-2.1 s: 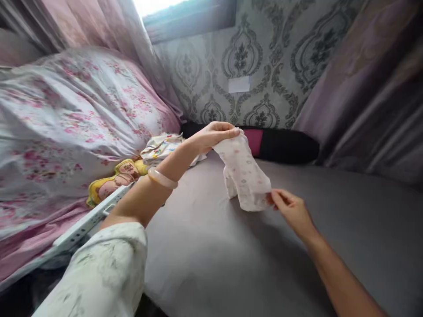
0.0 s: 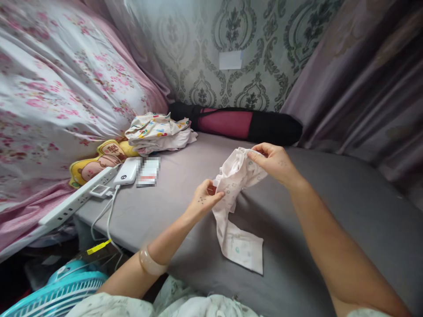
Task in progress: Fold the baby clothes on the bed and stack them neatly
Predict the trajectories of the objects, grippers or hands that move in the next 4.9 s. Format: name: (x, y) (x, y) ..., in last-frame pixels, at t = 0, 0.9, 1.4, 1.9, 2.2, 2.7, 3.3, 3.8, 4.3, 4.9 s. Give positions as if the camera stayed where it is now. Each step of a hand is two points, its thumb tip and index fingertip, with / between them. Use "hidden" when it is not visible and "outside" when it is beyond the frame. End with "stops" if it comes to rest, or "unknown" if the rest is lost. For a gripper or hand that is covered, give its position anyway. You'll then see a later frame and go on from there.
white patterned long-sleeve baby shirt: (233, 187) (267, 163) (274, 143) (265, 141) (269, 142) (275, 150) (241, 212) (240, 199) (239, 199) (241, 194)
left hand: (228, 193)/(220, 190) (240, 117)/(235, 116) (247, 103)/(244, 103) unknown
right hand: (246, 152)/(249, 154) (331, 127)/(330, 133) (328, 101)/(326, 106) (311, 107)/(313, 113) (311, 112)/(310, 121) (352, 115)/(339, 121) (268, 171)/(267, 173) (264, 166)/(264, 167) (255, 162)/(256, 161) (291, 178)/(290, 181)

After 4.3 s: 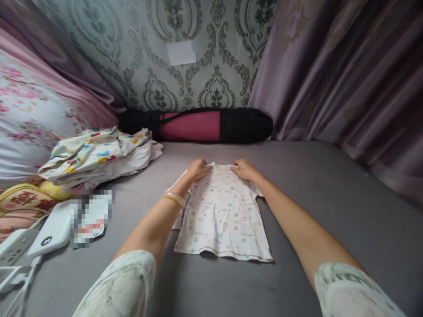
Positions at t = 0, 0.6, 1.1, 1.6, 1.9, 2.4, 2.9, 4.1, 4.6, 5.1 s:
left hand: (210, 166)/(206, 166) (180, 169)/(173, 177) (165, 200)/(157, 208) (227, 188)/(228, 184) (246, 182)/(251, 180) (256, 186)/(255, 178) (258, 189)/(254, 177) (258, 188)/(253, 176) (205, 216)/(203, 205) (180, 253)/(187, 246)
right hand: (232, 167)/(233, 165) (270, 179)/(270, 182) (296, 211)/(303, 215) (297, 221)/(307, 222) (302, 213)/(311, 214) (316, 188)/(316, 185) (312, 191)/(308, 187) (312, 200)/(310, 190) (272, 247)/(266, 234) (267, 259)/(258, 255)

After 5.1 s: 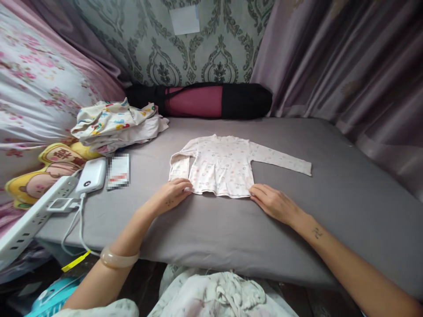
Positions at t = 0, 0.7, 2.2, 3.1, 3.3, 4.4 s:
left hand: (189, 192)/(195, 190) (180, 187)/(187, 192) (179, 167)/(171, 169) (150, 155)/(156, 155) (148, 149)/(151, 148) (146, 146)/(148, 142)
right hand: (254, 197)/(248, 196) (264, 197)/(255, 199) (197, 144)/(192, 141) (191, 145)/(194, 140) stops

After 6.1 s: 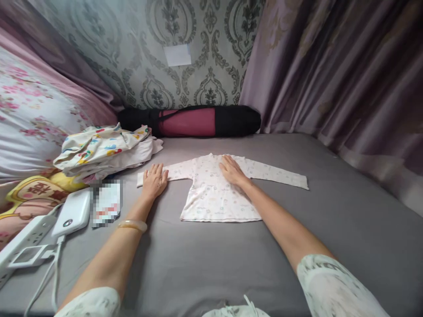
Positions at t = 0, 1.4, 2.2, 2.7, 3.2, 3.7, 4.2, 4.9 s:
white patterned long-sleeve baby shirt: (220, 188) (220, 188) (220, 188) (225, 190) (229, 192) (231, 189) (237, 187) (230, 191)
left hand: (167, 172)/(163, 165) (216, 163)/(214, 157) (217, 163)/(213, 157) (217, 163)/(213, 157) (235, 165)/(239, 160) (248, 173)/(246, 163) (250, 176)/(248, 162) (213, 151)/(218, 160)
right hand: (220, 165)/(221, 157) (223, 162)/(225, 155) (268, 160)/(265, 157) (295, 178)/(292, 174) (293, 178)/(290, 177) (289, 167)/(290, 168) (282, 146)/(279, 149) (239, 148)/(230, 155)

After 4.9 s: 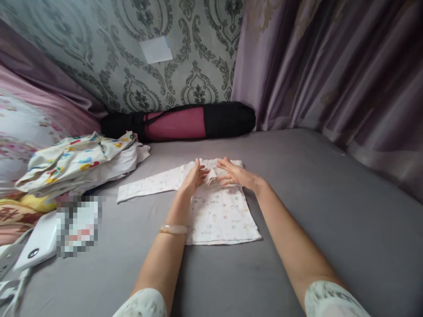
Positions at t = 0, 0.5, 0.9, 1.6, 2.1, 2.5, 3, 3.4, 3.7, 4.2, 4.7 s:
left hand: (199, 157)/(208, 165) (210, 187)/(205, 167) (202, 172)/(202, 169) (191, 167)/(192, 167) (189, 168)/(188, 167) (187, 165)/(189, 163) (204, 170)/(204, 169) (203, 170)/(201, 165) (206, 170)/(201, 164) (207, 168)/(202, 161) (204, 169)/(202, 161)
right hand: (226, 153)/(217, 161) (266, 142)/(249, 153) (260, 146)/(248, 156) (224, 174)/(230, 163) (224, 174)/(230, 164) (220, 172)/(226, 162) (205, 180)/(205, 166) (213, 170)/(215, 161) (212, 168)/(215, 160) (216, 169)/(220, 159) (222, 168)/(227, 159)

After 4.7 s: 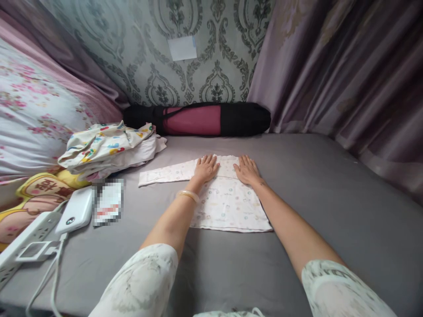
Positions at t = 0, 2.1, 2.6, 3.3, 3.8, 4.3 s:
white patterned long-sleeve baby shirt: (228, 194) (220, 193) (219, 190) (227, 193) stops
left hand: (218, 164)/(216, 157) (143, 149)/(143, 152) (195, 134)/(194, 139) (197, 137)/(196, 144) (198, 134)/(198, 140) (193, 158)/(196, 155)
right hand: (235, 165)/(240, 157) (193, 174)/(197, 162) (192, 178)/(195, 161) (214, 169)/(207, 165) (215, 159)/(210, 161) (235, 156)/(230, 158)

